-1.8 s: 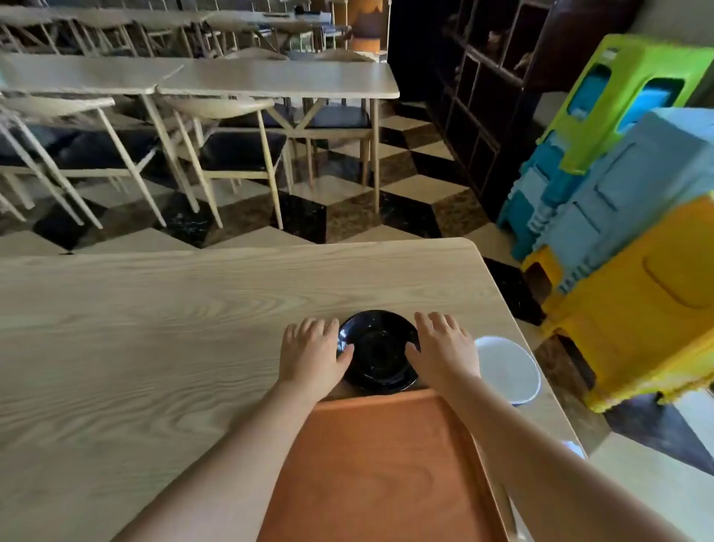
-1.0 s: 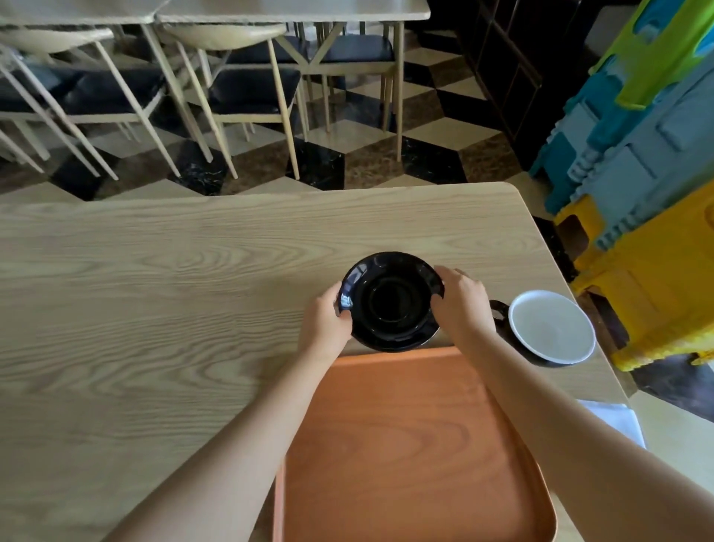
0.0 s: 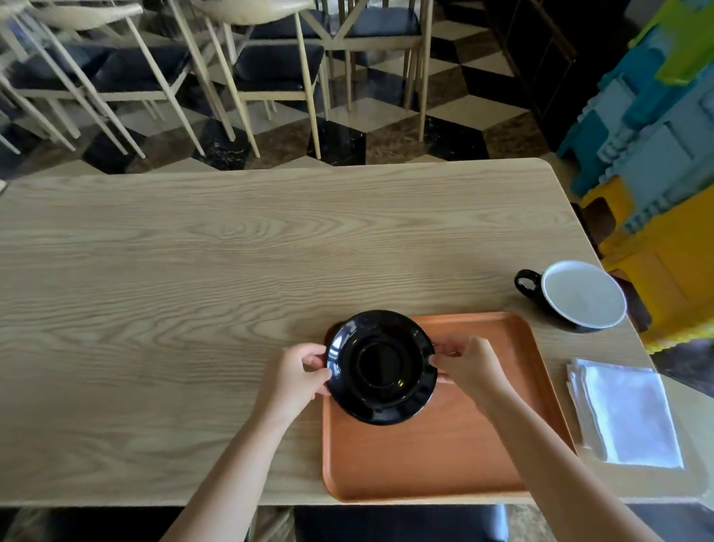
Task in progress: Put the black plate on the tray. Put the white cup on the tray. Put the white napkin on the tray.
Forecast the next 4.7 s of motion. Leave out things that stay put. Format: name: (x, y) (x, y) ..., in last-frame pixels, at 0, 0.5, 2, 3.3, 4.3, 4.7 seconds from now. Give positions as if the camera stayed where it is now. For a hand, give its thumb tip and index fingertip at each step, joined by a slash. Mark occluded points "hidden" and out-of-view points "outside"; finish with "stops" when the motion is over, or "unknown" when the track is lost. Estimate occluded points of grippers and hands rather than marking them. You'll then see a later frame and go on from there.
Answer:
white cup with black handle: (580, 296) (580, 296) (557, 298) (508, 330) stops
folded white napkin: (626, 412) (626, 412) (626, 412) (626, 412) (641, 411) (593, 428)
left hand: (326, 372)/(329, 348) (328, 372)/(325, 353) (523, 327)/(526, 296) (496, 380)/(486, 330) (609, 437)/(603, 401) (562, 444)/(527, 399)
right hand: (434, 363)/(419, 348) (432, 362)/(423, 350) (573, 349)/(588, 304) (554, 363)/(556, 313) (681, 430)/(676, 380) (647, 451)/(644, 401)

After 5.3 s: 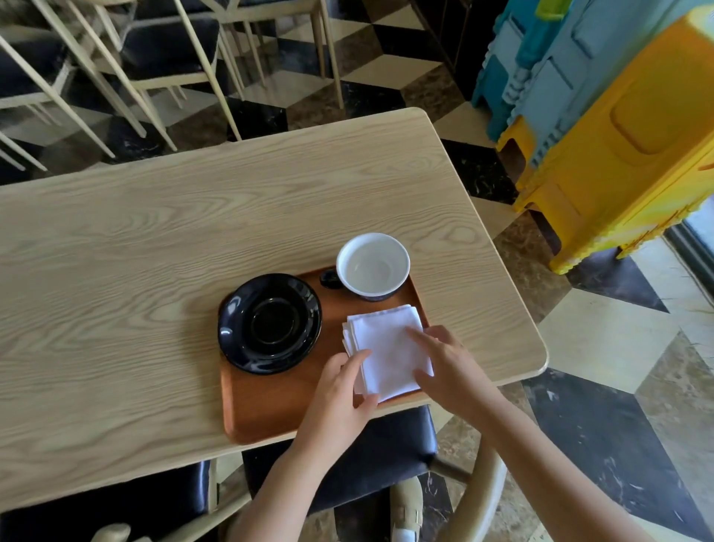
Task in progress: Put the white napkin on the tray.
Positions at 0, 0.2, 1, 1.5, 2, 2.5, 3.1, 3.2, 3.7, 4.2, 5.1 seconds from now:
black plate: (270, 323) (270, 323) (270, 323) (267, 325) (265, 353) stops
white cup with black handle: (373, 267) (373, 267) (373, 267) (373, 267) (373, 267) (373, 267) (371, 266) (372, 266) (354, 283) stops
folded white napkin: (388, 352) (388, 353) (385, 355) (385, 355) (385, 355) (385, 355) (385, 355) (385, 355) (385, 355) (385, 355) (368, 356)
left hand: (376, 391)/(371, 345) (376, 394)/(370, 347) (349, 385)/(343, 342) (267, 399)/(262, 363) (265, 441)/(260, 401) (278, 361)/(269, 326) (348, 274)/(337, 273) (348, 274)/(341, 271) (323, 288)/(319, 278) (372, 370)/(375, 345) (371, 397)/(372, 360)
right hand: (418, 370)/(403, 326) (422, 374)/(406, 331) (377, 378)/(372, 344) (314, 375)/(305, 345) (320, 412)/(309, 378) (337, 345)/(332, 320) (402, 270)/(396, 234) (406, 269)/(396, 234) (394, 282)/(374, 248) (411, 352)/(404, 317) (392, 395)/(383, 354)

